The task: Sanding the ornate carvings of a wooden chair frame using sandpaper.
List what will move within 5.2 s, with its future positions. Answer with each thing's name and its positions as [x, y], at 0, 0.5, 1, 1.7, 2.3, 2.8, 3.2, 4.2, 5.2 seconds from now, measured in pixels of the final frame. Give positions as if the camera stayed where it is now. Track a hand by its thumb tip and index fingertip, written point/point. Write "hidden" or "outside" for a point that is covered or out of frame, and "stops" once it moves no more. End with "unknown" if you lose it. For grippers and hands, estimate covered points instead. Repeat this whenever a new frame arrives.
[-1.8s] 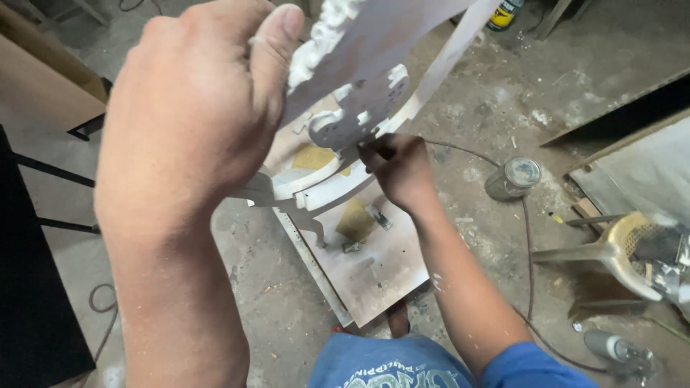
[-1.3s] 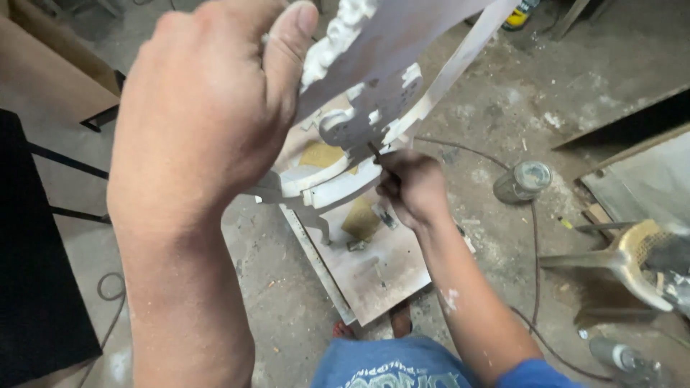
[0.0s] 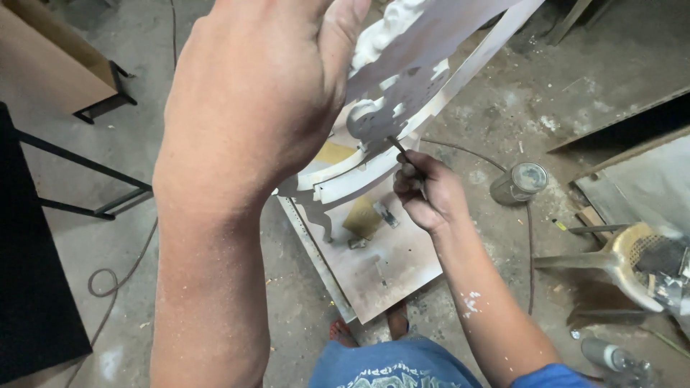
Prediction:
small rolled piece of sandpaper: [399, 148] [434, 132] [410, 147] [391, 213] [383, 188] [383, 164] [365, 140] [355, 134] [361, 136]
left hand: outside/[336, 16] [356, 7]/[321, 54] [374, 37]/[348, 4] [392, 213]/[394, 212] [378, 178]/[376, 180] [363, 218]/[341, 160] [171, 101]/[165, 45] [319, 109]/[288, 121] [319, 109]/[289, 127]
right hand: [408, 152]/[410, 158] [445, 149]/[439, 156] [420, 166]/[413, 174] [392, 218]/[391, 216] [382, 189]/[381, 199] [384, 173]/[383, 177] [374, 159]/[372, 169] [358, 150]/[355, 151] [370, 148]/[363, 153]

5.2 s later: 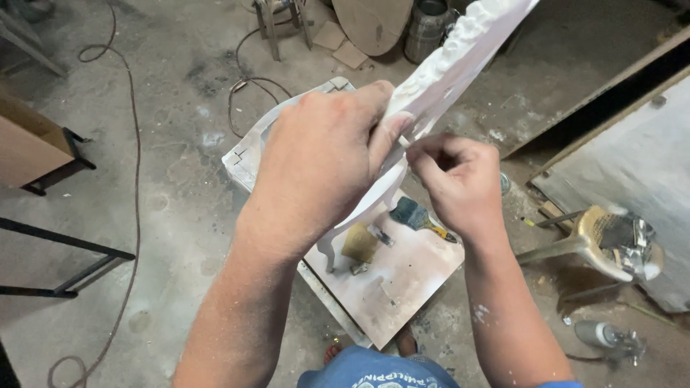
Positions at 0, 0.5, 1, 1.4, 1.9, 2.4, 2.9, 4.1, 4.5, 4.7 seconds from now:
small rolled piece of sandpaper: [404, 143] [403, 144] [407, 143] [402, 139] [399, 137] [414, 150] [406, 147] [434, 121] [438, 114] [434, 112]
left hand: [400, 115]/[369, 135] [400, 114]/[368, 135] [398, 116]/[367, 138] [401, 116]/[366, 135] [400, 115]/[368, 133] [403, 115]/[369, 136] [405, 112]/[392, 122] [411, 112]/[406, 92] [403, 110]/[401, 102] [396, 115]/[392, 113]
right hand: [413, 152]/[408, 157] [408, 155]/[409, 164] [412, 151]/[411, 162] [414, 152]/[408, 159] [407, 154]/[410, 160] [434, 168]/[434, 182] [416, 161]/[411, 160] [443, 137]/[446, 142] [443, 121]/[442, 125] [436, 120]/[433, 126]

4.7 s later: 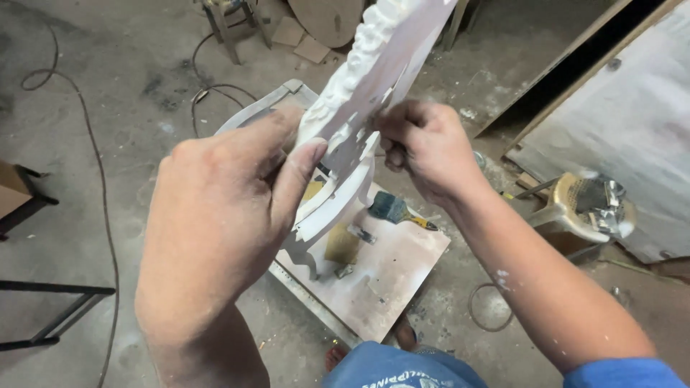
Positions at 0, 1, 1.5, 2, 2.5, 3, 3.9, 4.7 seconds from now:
small rolled piece of sandpaper: [377, 119] [392, 148] [384, 146] [389, 142] [390, 139] [378, 123] [397, 124] [378, 122]
left hand: [313, 145]/[314, 139] [317, 142]/[313, 146] [317, 148]/[316, 149] [320, 145]/[330, 127] [326, 143]/[323, 136] [329, 138]/[331, 128] [329, 137]/[326, 119] [319, 138]/[319, 129]
right hand: [380, 126]/[379, 134] [377, 129]/[377, 133] [382, 133]/[380, 137] [384, 126]/[381, 132] [374, 123]/[385, 140] [382, 124]/[391, 140] [411, 134]/[400, 131] [389, 133]/[394, 137]

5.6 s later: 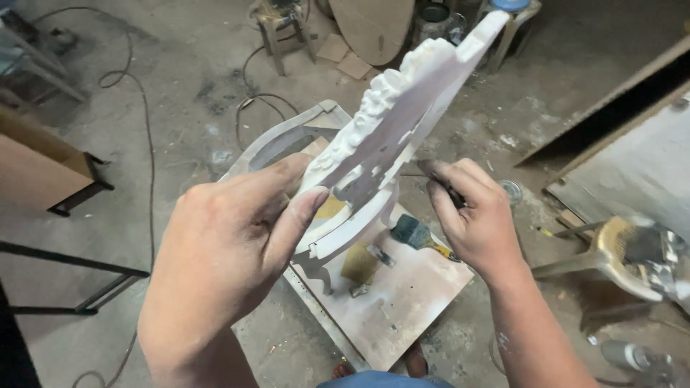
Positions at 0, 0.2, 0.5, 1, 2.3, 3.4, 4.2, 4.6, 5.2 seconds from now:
small rolled piece of sandpaper: [429, 172] [413, 176] [367, 182] [362, 186] [428, 193] [414, 159] [415, 152] [420, 152] [410, 139]
left hand: [317, 192]/[322, 161] [318, 191]/[321, 171] [318, 193]/[327, 168] [313, 193]/[307, 201] [316, 197]/[296, 171] outside [374, 99]/[340, 155] stops
right hand: [433, 182]/[421, 168] [423, 192]/[416, 187] [386, 205]/[369, 183] [369, 201]/[361, 180] [434, 206]/[431, 193] [425, 165]/[425, 168] [414, 156]/[415, 160] [423, 165]/[427, 168] [410, 151]/[417, 157]

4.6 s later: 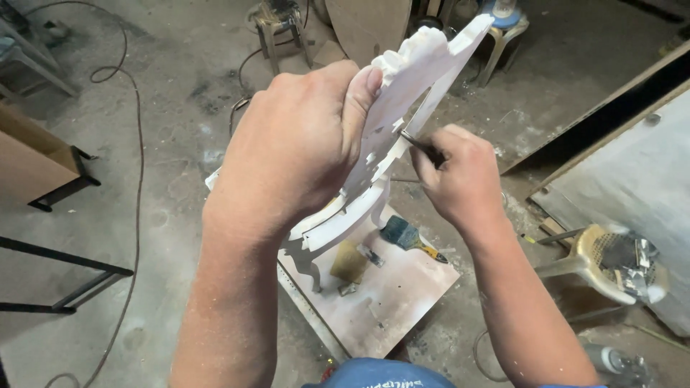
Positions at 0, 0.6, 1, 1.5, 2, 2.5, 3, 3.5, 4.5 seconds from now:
small rolled piece of sandpaper: [413, 140] [404, 128] [410, 139] [410, 141] [407, 140] [407, 142] [408, 140] [408, 151] [399, 151]
right hand: [415, 152]/[419, 155] [404, 138]/[409, 144] [407, 140]/[411, 144] [410, 139]/[411, 147] [409, 141]/[407, 148] [408, 142]/[406, 151] [412, 143]/[408, 151] [412, 167]/[411, 166] [399, 156]/[401, 157]

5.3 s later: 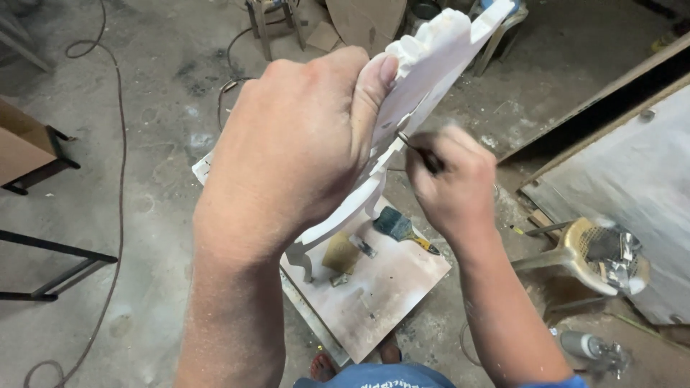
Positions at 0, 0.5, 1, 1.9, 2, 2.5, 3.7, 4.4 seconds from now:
small rolled piece of sandpaper: [408, 141] [401, 142] [405, 137] [402, 137] [401, 127] [402, 129] [406, 139] [402, 132]
right hand: [415, 149]/[406, 143] [406, 150]/[404, 150] [416, 150]/[410, 147] [405, 139]/[414, 152] [402, 137]/[412, 150] [402, 137]/[405, 141] [411, 140]/[416, 152] [409, 139]/[410, 150]

